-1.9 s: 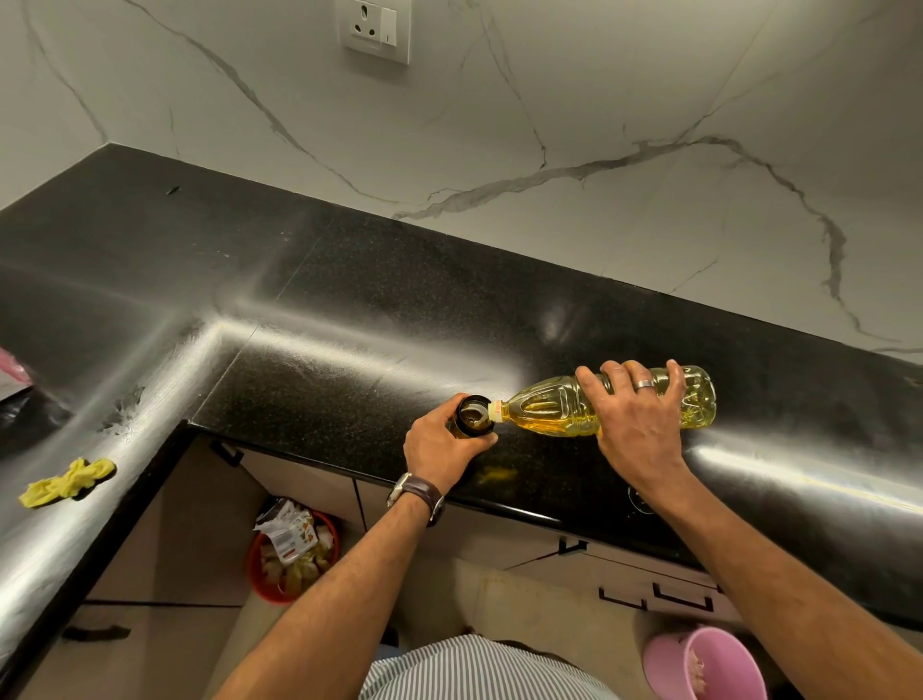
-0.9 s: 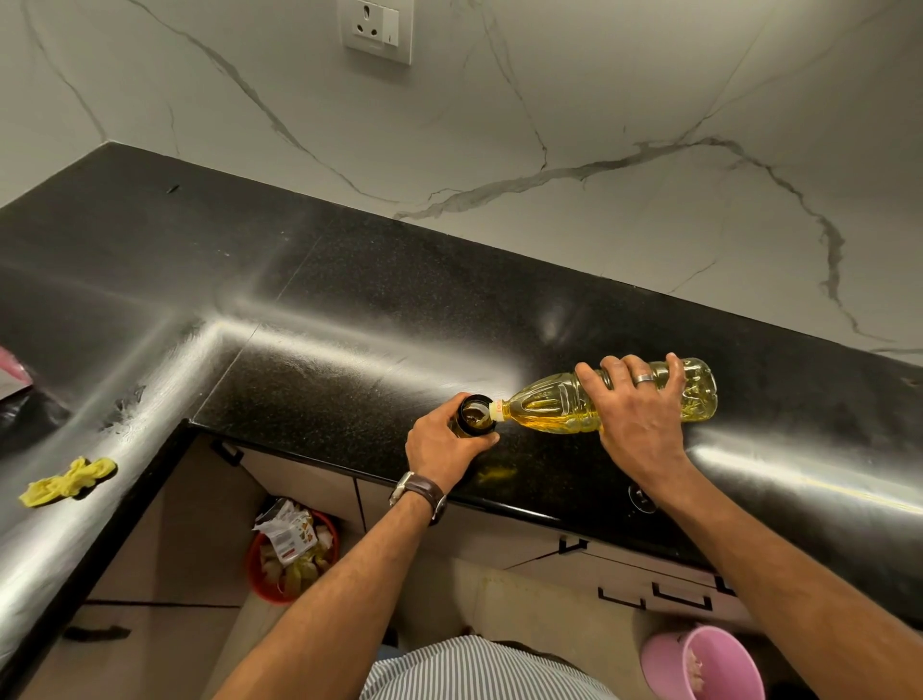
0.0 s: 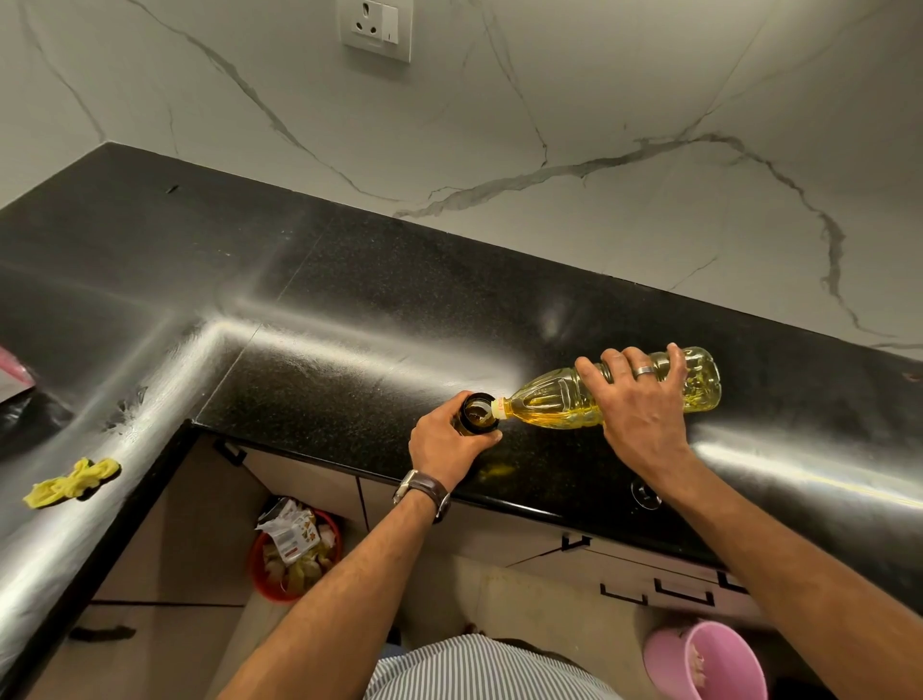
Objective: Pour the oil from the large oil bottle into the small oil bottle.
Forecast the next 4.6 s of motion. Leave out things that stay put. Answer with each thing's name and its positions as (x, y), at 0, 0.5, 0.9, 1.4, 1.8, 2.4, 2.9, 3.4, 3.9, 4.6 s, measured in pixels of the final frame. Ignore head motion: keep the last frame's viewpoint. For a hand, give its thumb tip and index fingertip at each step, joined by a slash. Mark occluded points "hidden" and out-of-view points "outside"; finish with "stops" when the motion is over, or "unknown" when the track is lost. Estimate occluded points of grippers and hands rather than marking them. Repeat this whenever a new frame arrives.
large clear plastic oil bottle: (609, 393) (608, 392) (608, 390) (606, 382) (606, 382) (606, 379) (604, 371) (597, 355) stops
right hand: (611, 415)/(593, 359) (612, 412)/(592, 357) (614, 411)/(591, 355) (613, 407)/(587, 351) (613, 407)/(587, 351) (615, 407)/(586, 352) (620, 403)/(581, 345) (620, 381)/(570, 330) (614, 376)/(568, 328) (612, 377)/(569, 326)

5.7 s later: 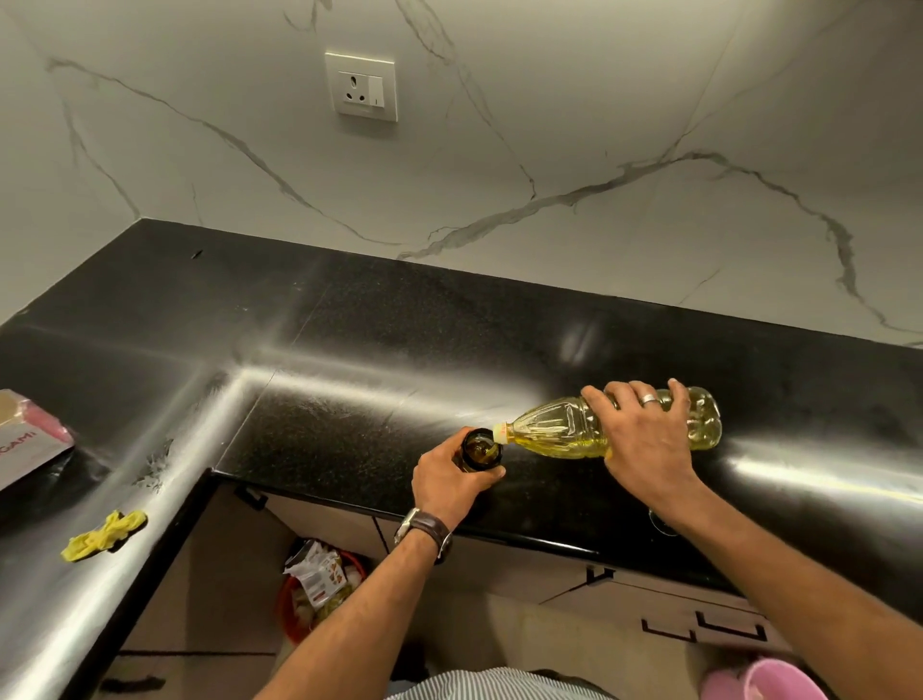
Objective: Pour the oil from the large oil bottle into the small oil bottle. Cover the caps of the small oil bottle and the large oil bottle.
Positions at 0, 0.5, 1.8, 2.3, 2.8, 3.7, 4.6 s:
large clear plastic oil bottle: (610, 424) (616, 424) (628, 438) (628, 438) (628, 438) (628, 438) (639, 427)
black bottle cap: (662, 522) hidden (677, 513) (573, 528) (485, 441) stops
red bottle cap: (716, 523) (716, 523) (716, 523) (716, 523) (716, 523) (716, 523) (700, 380)
left hand: (505, 470)/(484, 435) (503, 477)/(489, 436) (503, 479)/(483, 433) (506, 477)/(486, 438) (501, 471)/(492, 436) (546, 564)/(519, 531) (690, 434)/(630, 369)
right hand: (620, 452)/(596, 391) (583, 454)/(627, 406) (658, 511)/(675, 498) (545, 525)/(560, 518) (474, 436)/(487, 432) (657, 538)/(676, 525) (698, 395)/(684, 364)

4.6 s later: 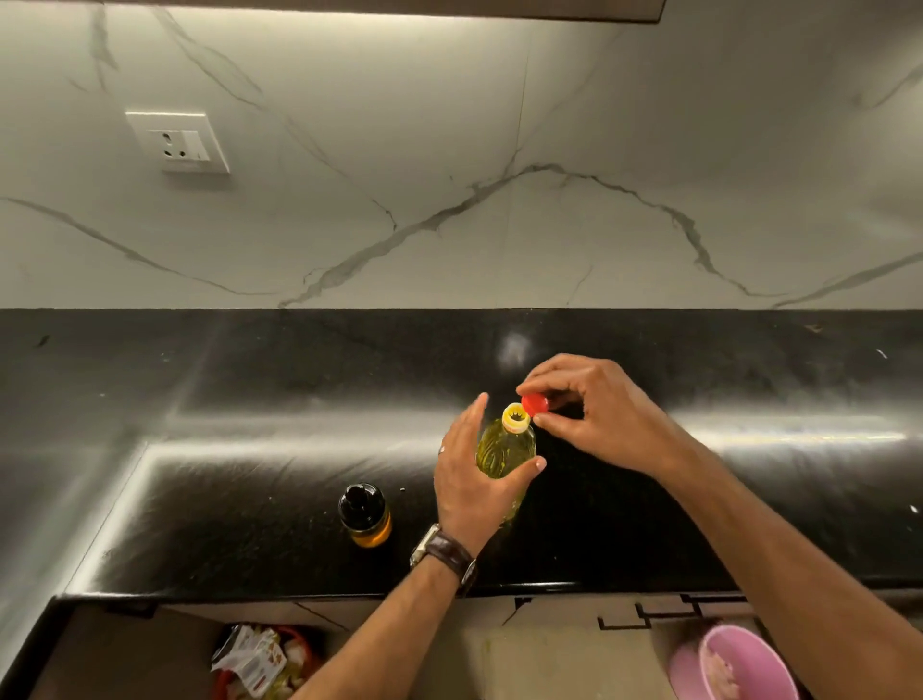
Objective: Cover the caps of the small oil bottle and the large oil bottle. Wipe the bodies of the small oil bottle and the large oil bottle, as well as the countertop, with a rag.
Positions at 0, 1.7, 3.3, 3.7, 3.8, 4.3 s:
red bottle cap: (535, 404) (521, 412) hidden hidden hidden (548, 418)
small yellow rag: outside outside outside (1, 663) (24, 649) (128, 588)
left hand: (542, 458)/(484, 398) (543, 452)/(507, 408) (317, 587)/(273, 524) (310, 598)/(285, 545) (309, 599)/(280, 543) (318, 568)/(284, 522)
right hand: (534, 421)/(516, 391) (510, 422)/(495, 392) unknown

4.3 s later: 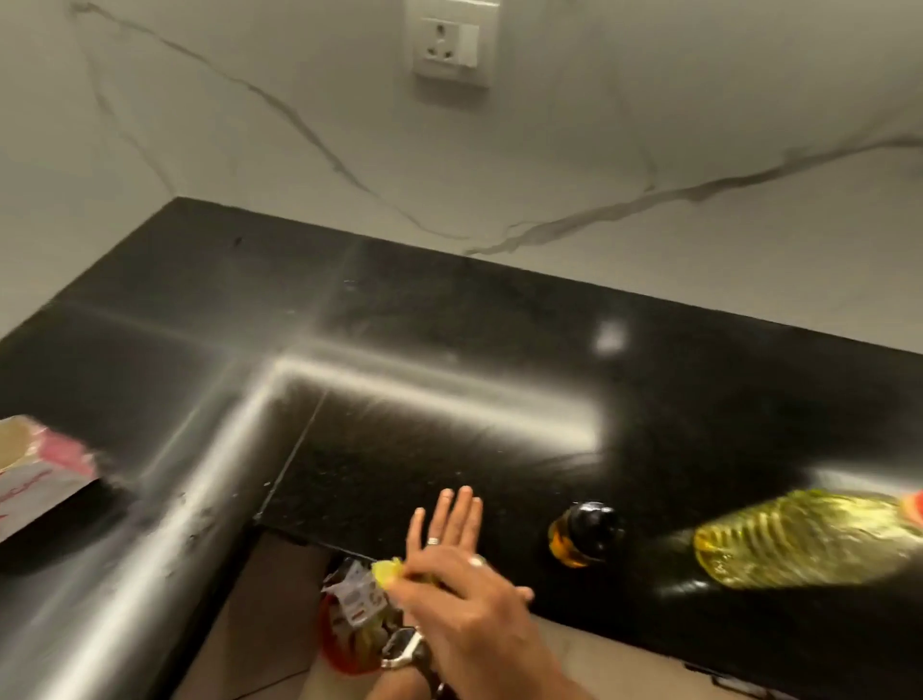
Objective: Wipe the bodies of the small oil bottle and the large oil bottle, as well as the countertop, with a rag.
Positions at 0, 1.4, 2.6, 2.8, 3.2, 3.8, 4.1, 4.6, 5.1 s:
small glass oil bottle: (577, 538) (572, 539) (584, 539) (584, 539) (586, 540) (588, 541) (589, 539) (603, 555) (599, 552)
black bottle cap: (594, 528) hidden (603, 530) (601, 530) (602, 531) (603, 532) (606, 531) stops
small yellow rag: (388, 573) (588, 504) (607, 495) (631, 519) (571, 497) (601, 496) (641, 587) (645, 525) (623, 537)
left hand: (524, 576)/(476, 505) (618, 531)/(601, 498) (619, 556)/(595, 494) (616, 556)/(598, 492) (588, 529)/(598, 520) (624, 562)/(601, 499) (627, 565)/(598, 492) (603, 543)/(616, 499) (602, 548)/(616, 509)
right hand: (469, 623)/(444, 600) (606, 532)/(585, 497) (636, 505)/(614, 491) (629, 541)/(628, 524) (574, 559)/(563, 533) (622, 499)/(608, 493) (644, 593)/(639, 581) (646, 547)/(651, 515) (624, 548)/(623, 526)

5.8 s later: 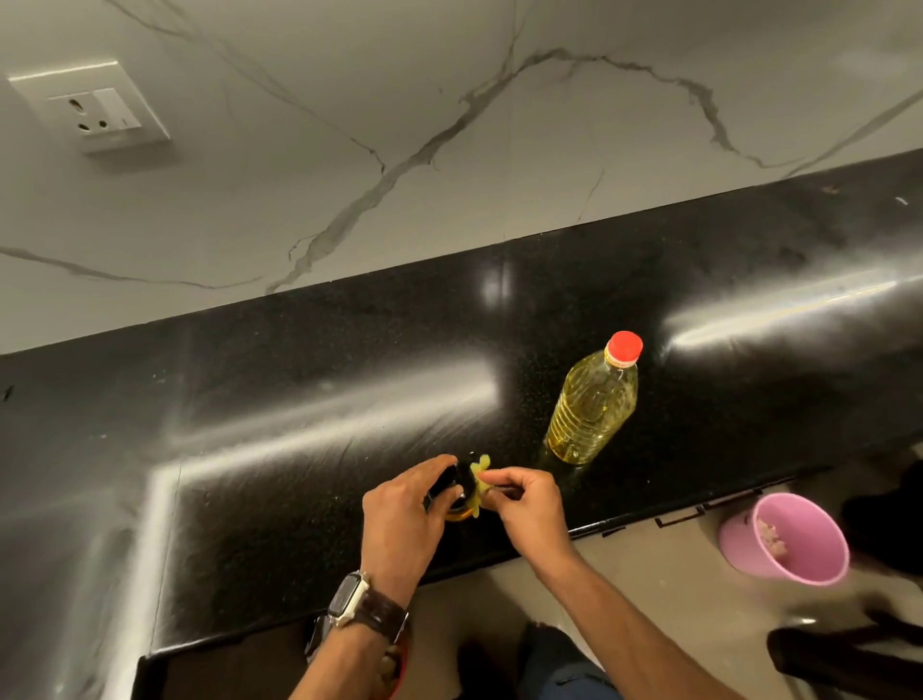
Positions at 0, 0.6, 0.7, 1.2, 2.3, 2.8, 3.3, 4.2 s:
small yellow rag: (477, 483) (476, 477) (466, 459) (441, 453) (475, 507) (466, 503) (461, 509) (451, 519)
right hand: (483, 494)/(477, 476) (484, 474)/(470, 454) (482, 463)/(461, 451) (472, 462)/(443, 456) (474, 505)/(473, 494) (474, 500)/(475, 481) (453, 467)/(436, 466) (456, 519)/(458, 507)

